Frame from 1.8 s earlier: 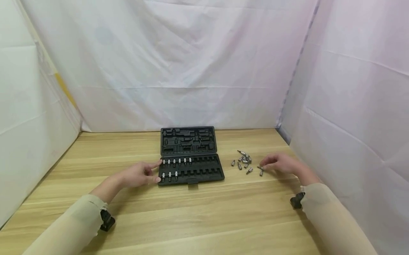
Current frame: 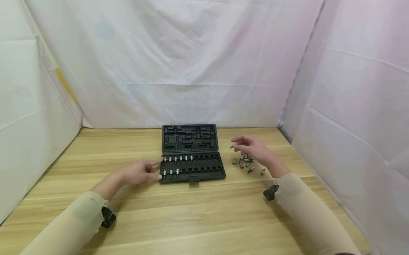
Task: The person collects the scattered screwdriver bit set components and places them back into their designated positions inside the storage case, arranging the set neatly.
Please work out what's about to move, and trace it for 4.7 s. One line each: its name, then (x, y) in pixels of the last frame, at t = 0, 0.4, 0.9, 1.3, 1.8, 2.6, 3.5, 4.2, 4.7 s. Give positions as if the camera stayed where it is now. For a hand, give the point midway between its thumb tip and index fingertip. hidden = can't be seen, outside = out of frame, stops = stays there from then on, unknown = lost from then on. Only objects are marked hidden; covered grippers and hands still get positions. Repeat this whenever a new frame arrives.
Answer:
silver socket bit: (233, 146) (221, 146) (208, 146) (203, 147) (201, 148) (196, 156) stops
right hand: (233, 144) (222, 145) (209, 145) (203, 146) (200, 148) (195, 156) (196, 153) stops

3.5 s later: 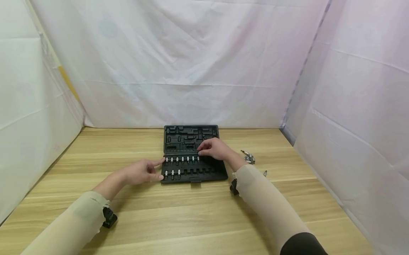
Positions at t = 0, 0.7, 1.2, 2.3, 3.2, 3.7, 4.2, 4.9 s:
silver socket bit: (265, 173) (265, 173) (265, 173) (265, 173) (262, 171) (242, 152) (219, 148) (209, 148)
right hand: (198, 154) (197, 154) (198, 153) (264, 172) (263, 171) (240, 151) (219, 147) (207, 147)

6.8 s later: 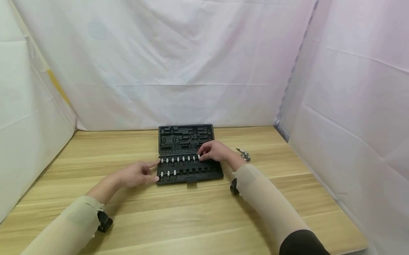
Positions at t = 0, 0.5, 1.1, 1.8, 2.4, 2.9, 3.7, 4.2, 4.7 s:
silver socket bit: (248, 169) (248, 169) (248, 169) (248, 169) (248, 169) (248, 169) (249, 169) (243, 159) (229, 153)
right hand: (199, 158) (199, 158) (199, 159) (203, 154) (237, 155) (251, 168) (251, 170) (245, 162) (229, 152)

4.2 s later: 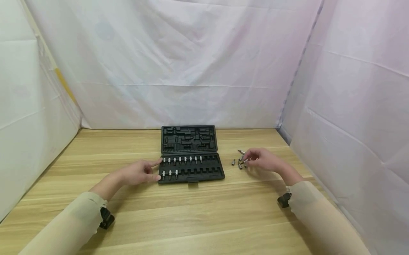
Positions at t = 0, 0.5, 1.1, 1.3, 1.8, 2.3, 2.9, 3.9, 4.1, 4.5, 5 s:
silver socket bit: (245, 161) (231, 154) (219, 150) (215, 149) (207, 155) (206, 156) stops
right hand: (247, 163) (231, 154) (220, 148) (215, 148) (207, 155) (206, 156) (206, 157) (203, 152) stops

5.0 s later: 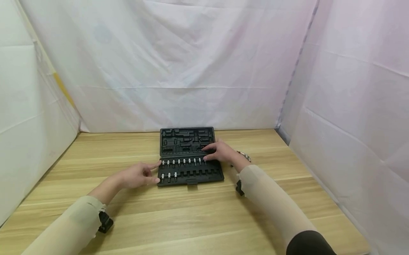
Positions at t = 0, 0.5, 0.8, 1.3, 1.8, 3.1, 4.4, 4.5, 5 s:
silver socket bit: hidden hidden hidden hidden hidden hidden (246, 167) (245, 166) (236, 160)
right hand: (203, 155) (203, 155) (203, 154) (203, 155) (203, 155) (221, 156) (248, 170) (248, 168) (237, 161)

